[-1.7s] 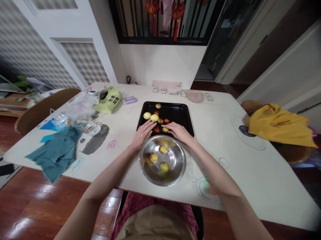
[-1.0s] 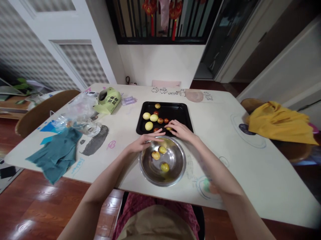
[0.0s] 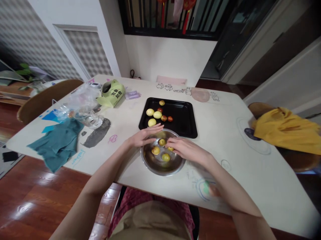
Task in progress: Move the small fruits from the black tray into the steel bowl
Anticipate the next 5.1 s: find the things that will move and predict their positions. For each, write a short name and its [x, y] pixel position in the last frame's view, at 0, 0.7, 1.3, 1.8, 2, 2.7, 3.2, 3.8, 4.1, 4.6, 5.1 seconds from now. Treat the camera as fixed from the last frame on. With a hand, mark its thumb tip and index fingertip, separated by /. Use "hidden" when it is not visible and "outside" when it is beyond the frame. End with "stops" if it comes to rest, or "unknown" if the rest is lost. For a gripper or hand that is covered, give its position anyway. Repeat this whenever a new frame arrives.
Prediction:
dark red jujube: [170, 119] [170, 119] [171, 120] [173, 121] [173, 121] [175, 126] [164, 141] [155, 157] [158, 157] stops
right hand: [174, 149]/[166, 151] [172, 137]/[164, 136] [175, 128]/[168, 118] [176, 128]/[168, 120] [176, 127]/[169, 121] [174, 129]/[172, 125] [164, 144]/[159, 141] [158, 158]/[153, 160] [158, 156]/[155, 152] [170, 125]/[165, 116] [168, 130]/[159, 126]

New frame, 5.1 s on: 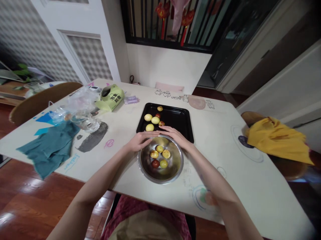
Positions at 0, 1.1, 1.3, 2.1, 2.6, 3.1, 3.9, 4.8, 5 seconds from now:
reddish-brown jujube: hidden [166, 132] [172, 130] [159, 157] stops
yellow brown-speckled jujube: [160, 108] [160, 108] [160, 108] [160, 108] [160, 108] [160, 108] [162, 112] [166, 144] [166, 146]
right hand: [165, 135]/[157, 132] [165, 135]/[162, 131] [172, 133]/[167, 128] [163, 159]/[161, 160] [162, 157]/[162, 157] [167, 123]/[161, 117] [163, 115]/[160, 111] [166, 148]/[164, 142] [167, 151]/[162, 146]

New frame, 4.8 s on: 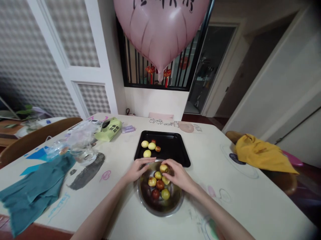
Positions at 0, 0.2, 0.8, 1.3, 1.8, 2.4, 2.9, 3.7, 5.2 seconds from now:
yellow brown-speckled jujube: [164, 168] [164, 170] [165, 173] [168, 181] stops
mottled red-yellow jujube: [157, 149] [157, 149] [157, 149] [157, 149] [157, 149] [157, 149] [157, 149] [157, 148] [170, 186]
right hand: [164, 173]/[162, 167] [165, 177]/[160, 171] [165, 178]/[161, 172] [167, 188]/[162, 181] [169, 193]/[163, 186] [166, 173]/[166, 168] [165, 170]/[164, 162] [157, 152]/[155, 147] [172, 189]/[166, 183]

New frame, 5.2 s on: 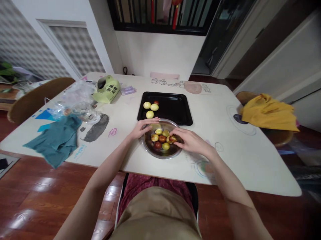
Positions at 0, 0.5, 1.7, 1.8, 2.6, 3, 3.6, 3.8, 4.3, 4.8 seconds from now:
mottled red-yellow jujube: [172, 139] [163, 146] [161, 148] stops
red jujube: [156, 103] [156, 103] [156, 103] [156, 103] [156, 102] [158, 108] [162, 123] [160, 130] [160, 138] [160, 136]
left hand: [153, 127]/[160, 123] [153, 128]/[160, 124] [153, 127]/[159, 123] [153, 127]/[159, 123] [157, 102]/[157, 98] [161, 106]/[161, 103] [164, 127]/[166, 121] [161, 136]/[164, 129] [163, 146]/[168, 139] [163, 145]/[169, 143]
right hand: [174, 142]/[168, 137] [165, 149]/[158, 145] [162, 155]/[156, 150] [163, 155]/[156, 150] [176, 150]/[170, 146] stops

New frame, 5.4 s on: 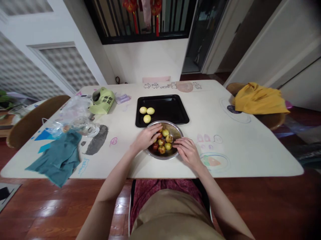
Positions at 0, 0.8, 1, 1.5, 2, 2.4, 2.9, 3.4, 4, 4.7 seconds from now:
round pale yellow fruit: [147, 119] [147, 119] [147, 119] [146, 118] [147, 117] [145, 115] [159, 133] [164, 138] stops
left hand: [160, 135]/[164, 128] [151, 126]/[160, 121] [145, 122]/[152, 117] [149, 122]/[151, 118] [148, 120]/[149, 114] [147, 118]/[145, 112] [159, 139]/[162, 130] [162, 143]/[167, 134] [150, 121]/[152, 116] [146, 120]/[145, 110]
right hand: [177, 147]/[171, 147] [178, 149]/[170, 144] [174, 156]/[166, 148] [171, 159]/[164, 150] [174, 155]/[166, 148] [175, 155]/[168, 149] [175, 155]/[168, 149] [175, 155]/[168, 150] [175, 154]/[168, 149] [157, 112]/[152, 109]

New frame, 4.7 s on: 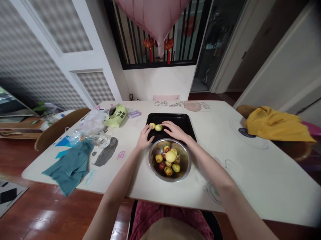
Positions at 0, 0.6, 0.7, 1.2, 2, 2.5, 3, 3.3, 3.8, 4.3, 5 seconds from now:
round pale yellow fruit: [159, 127] [161, 130] [162, 130] [165, 142] [164, 160] stops
round pale yellow fruit: [152, 126] [152, 126] [152, 126] [152, 126] [152, 126] [152, 126] [152, 127] [152, 128] [155, 126] [166, 144] [175, 168]
left hand: [154, 136]/[153, 126] [155, 135]/[157, 128] [155, 136]/[158, 128] [159, 141]/[164, 139] [157, 138]/[163, 138] [156, 136]/[161, 135] [154, 135]/[156, 130] [151, 132]/[151, 124] [158, 129]/[157, 122] [163, 150]/[167, 143] [167, 154]/[175, 146]
right hand: [165, 130]/[160, 126] [161, 134]/[158, 128] [162, 134]/[158, 127] [166, 146]/[164, 139] [167, 165]/[159, 160] [168, 165]/[158, 159] [172, 160]/[161, 152] [179, 155]/[168, 144] [176, 142]/[169, 136] [162, 150]/[161, 137] [178, 170]/[170, 171]

